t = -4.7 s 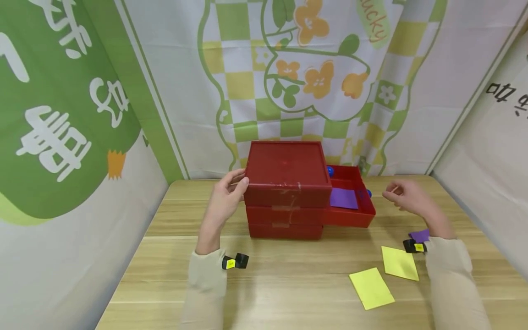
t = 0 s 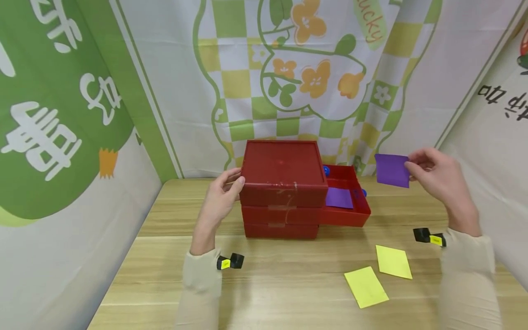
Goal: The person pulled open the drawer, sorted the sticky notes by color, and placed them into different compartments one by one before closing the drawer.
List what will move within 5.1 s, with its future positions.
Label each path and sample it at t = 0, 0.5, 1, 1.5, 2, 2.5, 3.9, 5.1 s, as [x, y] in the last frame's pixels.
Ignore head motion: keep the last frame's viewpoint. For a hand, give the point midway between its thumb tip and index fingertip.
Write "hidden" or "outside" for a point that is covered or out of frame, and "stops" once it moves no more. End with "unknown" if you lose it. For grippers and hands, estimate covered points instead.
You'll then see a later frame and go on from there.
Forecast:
purple sticky note: [393, 171] [378, 173] [361, 180] [343, 193] [338, 198] stops
right hand: [397, 163] [380, 166] [362, 173] [342, 184] [333, 188] [336, 188] [359, 177] [352, 186]

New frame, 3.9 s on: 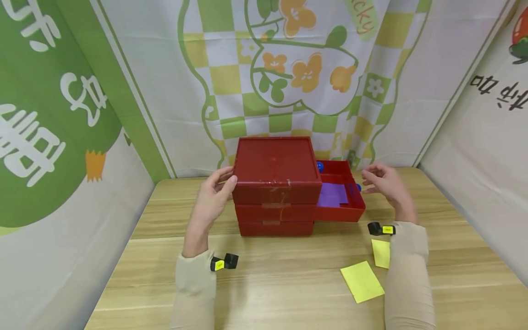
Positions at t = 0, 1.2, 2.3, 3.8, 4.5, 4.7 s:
red plastic drawer with blue knob: [339, 192] [339, 191] [335, 191] [327, 193] [321, 205] [318, 208]
right hand: [353, 172] [346, 181] [339, 181] [321, 182] [309, 182] [307, 182]

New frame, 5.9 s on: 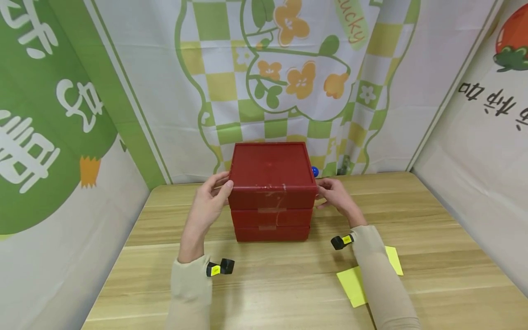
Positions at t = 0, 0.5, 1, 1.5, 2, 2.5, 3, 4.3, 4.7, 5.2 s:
dark red plastic drawer with blue knob: hidden hidden hidden [314, 221] [323, 213] [332, 211] stops
right hand: [305, 187] [300, 195] [301, 204] [305, 204] [321, 203] [336, 202] [339, 203] [353, 213] [361, 230] [366, 242]

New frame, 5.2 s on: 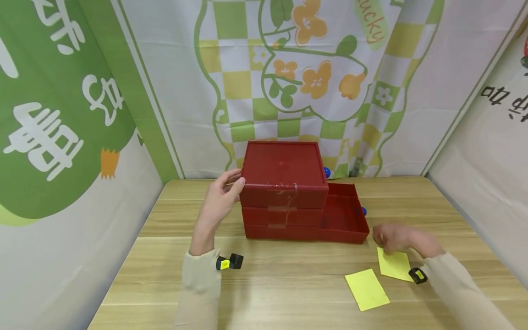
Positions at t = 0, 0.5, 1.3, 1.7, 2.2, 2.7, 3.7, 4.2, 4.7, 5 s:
yellow sticky note: [394, 264] [392, 263] [392, 260] [397, 231] [373, 189] [342, 191] [333, 197] [332, 204] stops
right hand: [377, 246] [375, 247] [377, 242] [382, 216] [367, 178] [336, 180] [326, 185] [331, 183] [336, 202] [337, 219]

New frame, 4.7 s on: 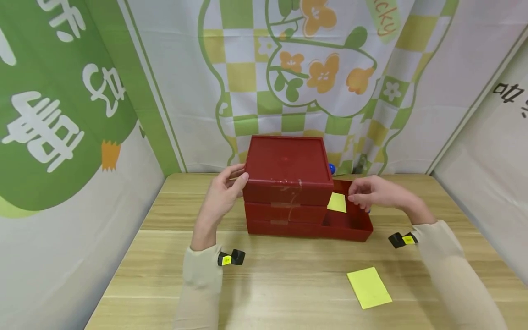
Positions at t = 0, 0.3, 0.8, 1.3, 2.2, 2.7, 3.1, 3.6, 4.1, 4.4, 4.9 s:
yellow sticky note: [370, 288] [370, 288] [370, 288] [370, 288] [367, 288] [369, 288] [366, 285] [351, 264] [356, 214] [354, 206] [345, 217]
right hand: [341, 200] [341, 217] [337, 241] [341, 260] [352, 264] [352, 264] [348, 262] [344, 248] [354, 205] [351, 197] [337, 205]

